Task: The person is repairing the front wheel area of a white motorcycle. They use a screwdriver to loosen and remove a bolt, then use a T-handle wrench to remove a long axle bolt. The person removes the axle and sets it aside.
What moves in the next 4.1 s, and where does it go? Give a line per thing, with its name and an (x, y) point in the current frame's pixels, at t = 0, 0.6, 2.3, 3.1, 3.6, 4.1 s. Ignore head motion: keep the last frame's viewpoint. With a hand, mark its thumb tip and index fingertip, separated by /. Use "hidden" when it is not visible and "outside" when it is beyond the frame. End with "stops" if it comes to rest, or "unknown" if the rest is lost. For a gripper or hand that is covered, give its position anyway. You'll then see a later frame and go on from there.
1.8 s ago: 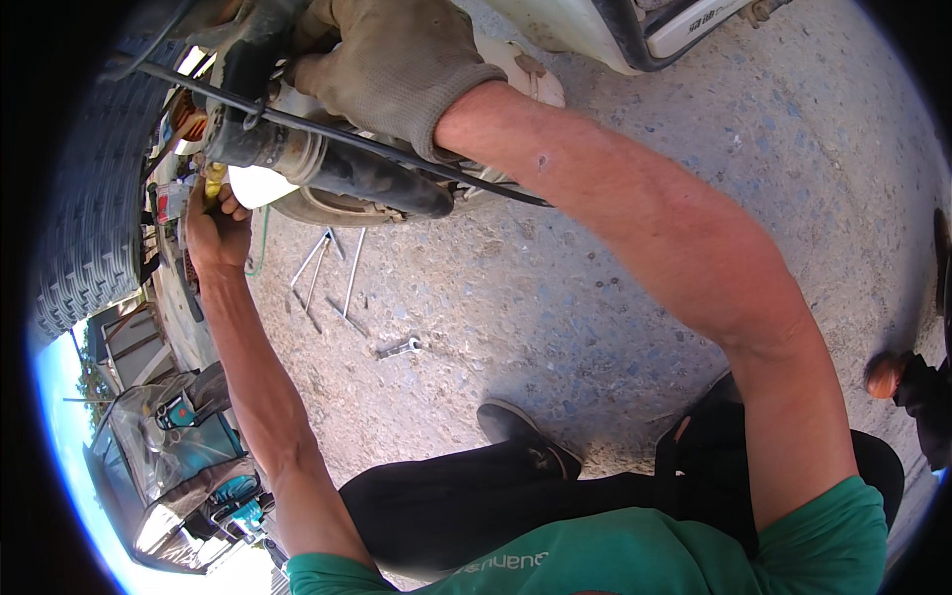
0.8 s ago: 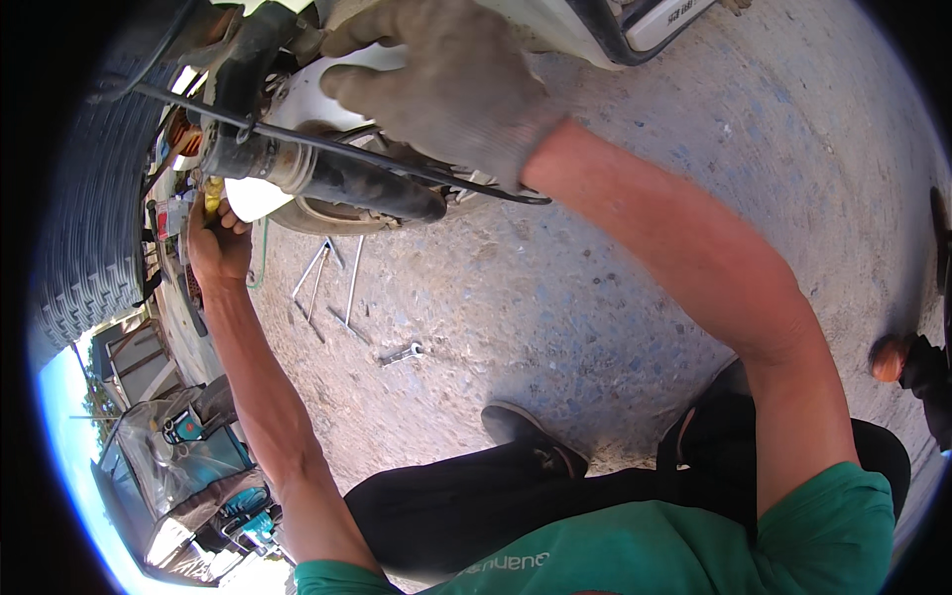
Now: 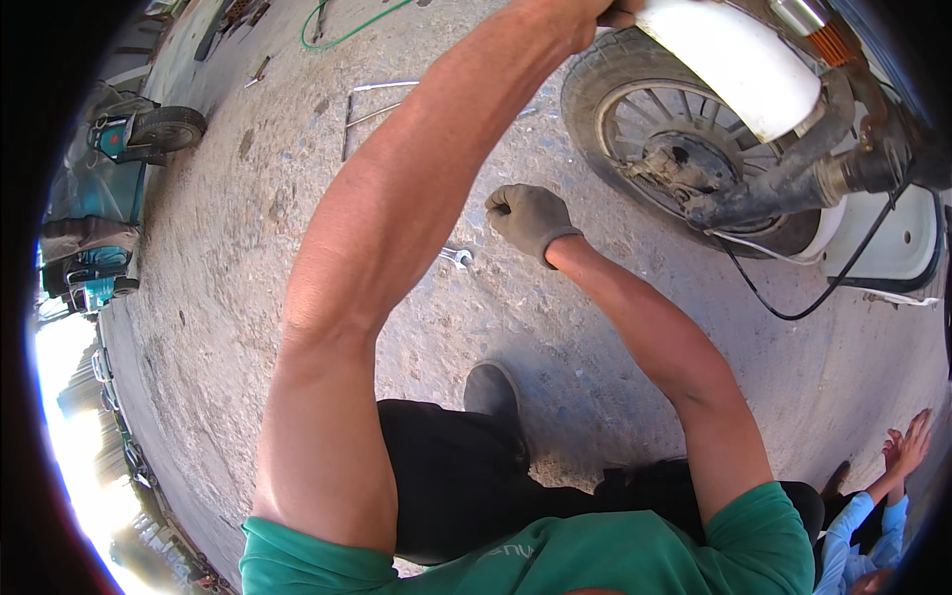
right hand: (494, 214)/(498, 210) (452, 175)/(454, 165) (848, 284)/(843, 245) (826, 109)/(826, 94) stops

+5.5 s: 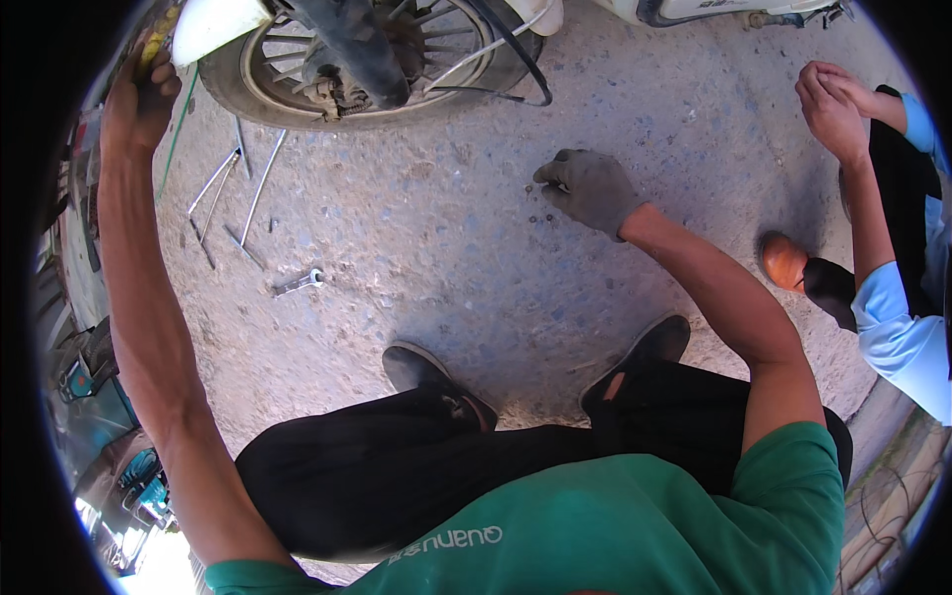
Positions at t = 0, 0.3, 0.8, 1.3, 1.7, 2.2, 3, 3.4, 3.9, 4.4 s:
yellow-handled screwdriver: (161, 33) (164, 31) (164, 37) (159, 48) (158, 56) (162, 52) (160, 53) (156, 49) (157, 39) (158, 58)
left hand: (144, 53)/(161, 42) (145, 52)/(162, 42) (142, 56)/(159, 52) (137, 64)/(155, 57) (135, 68)/(155, 63) (135, 68)/(156, 64) (135, 67)/(159, 59) (137, 63)/(156, 58) (139, 58)/(156, 56) (143, 56)/(161, 50)
right hand: (543, 191)/(539, 177) (537, 197)/(532, 189) (528, 170)/(528, 163) (566, 162)/(545, 164) outside outside outside (546, 65)/(543, 55) (543, 226)/(545, 217) (535, 222)/(540, 216)

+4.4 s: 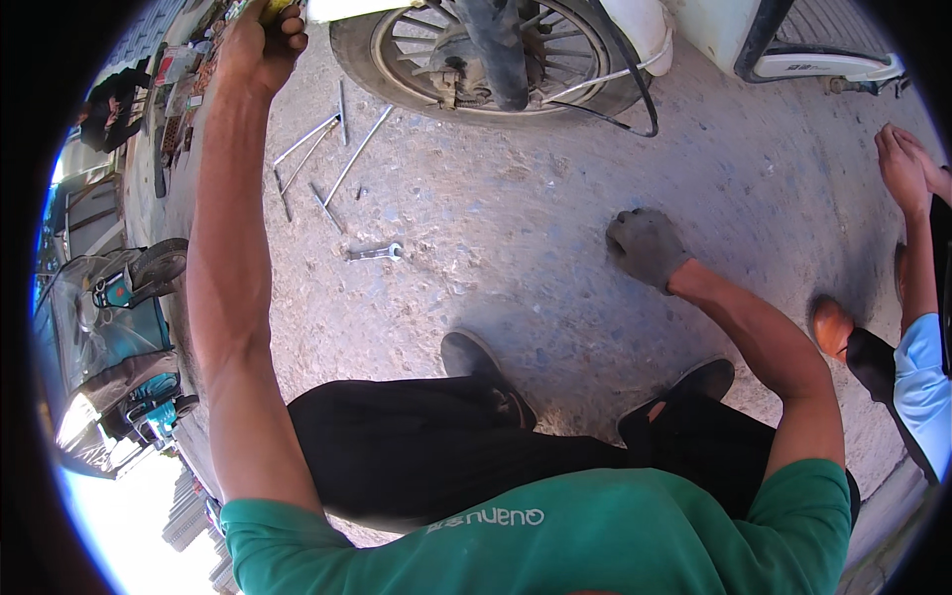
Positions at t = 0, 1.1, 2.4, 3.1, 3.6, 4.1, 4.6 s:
yellow-handled screwdriver: (278, 7) (278, 3) (275, 1) outside outside outside outside
left hand: (263, 2)/(283, 2) (252, 12)/(273, 13) (254, 9)/(273, 8) (264, 3)/(285, 5) outside stops
right hand: (614, 244)/(618, 239) outside outside outside (402, 228)/(405, 213) (373, 195)/(376, 183) (373, 192)/(371, 189)

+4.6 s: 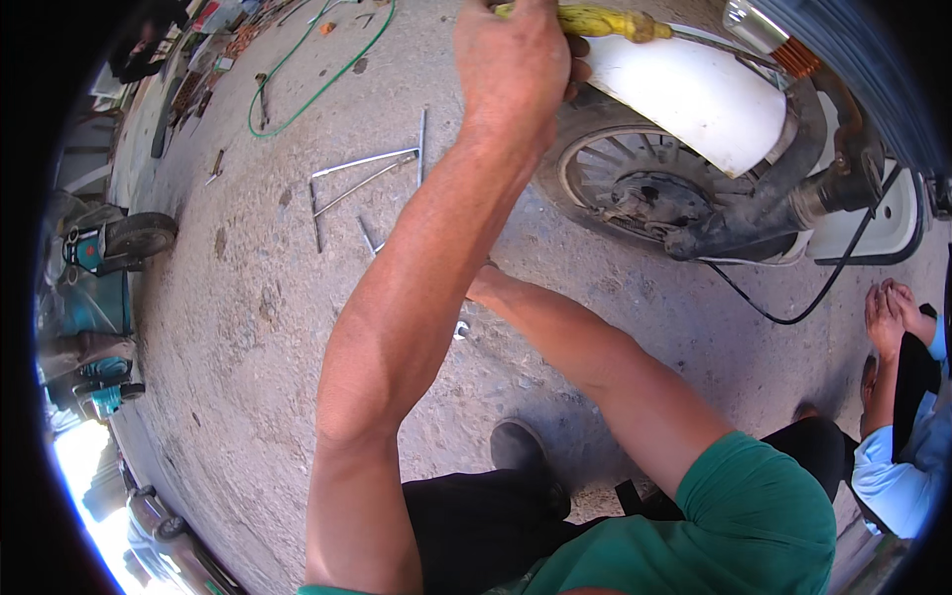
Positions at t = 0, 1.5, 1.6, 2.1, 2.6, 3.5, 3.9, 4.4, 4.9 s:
yellow-handled screwdriver: (622, 24) (516, 6) (522, 6) outside outside outside outside stops
small silver nut: hidden hidden (672, 348) (867, 236) hidden hidden hidden hidden hidden
left hand: outside/(541, 14) outside/(496, 6) outside/(496, 6) outside/(476, 5) outside/(465, 1) outside/(475, 6) stops
right hand: (428, 249)/(424, 243) (677, 344)/(656, 326) (679, 349)/(654, 332) (870, 259)/(858, 219) (785, 120)/(779, 91) (785, 111)/(777, 89) (784, 117)/(779, 93) (778, 119)/(776, 88) (782, 116)/(781, 98)

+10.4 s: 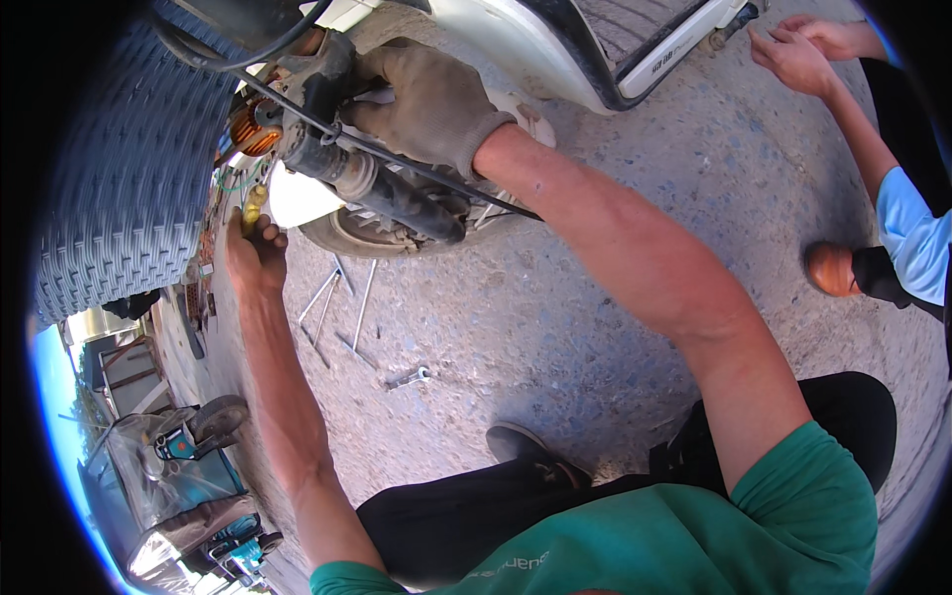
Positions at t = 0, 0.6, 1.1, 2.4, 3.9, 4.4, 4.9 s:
left hand: (235, 212)/(252, 211) (241, 206)/(257, 208) (230, 190)/(250, 183) (206, 189)/(221, 168) (213, 183)/(232, 173) (211, 184)/(232, 180) (219, 183)/(241, 180)
right hand: (351, 109)/(359, 92) (357, 106)/(365, 83) (388, 85)/(390, 76) (417, 79)/(414, 72) (417, 85)/(408, 69) (407, 80)/(408, 71) (415, 81)/(409, 70)

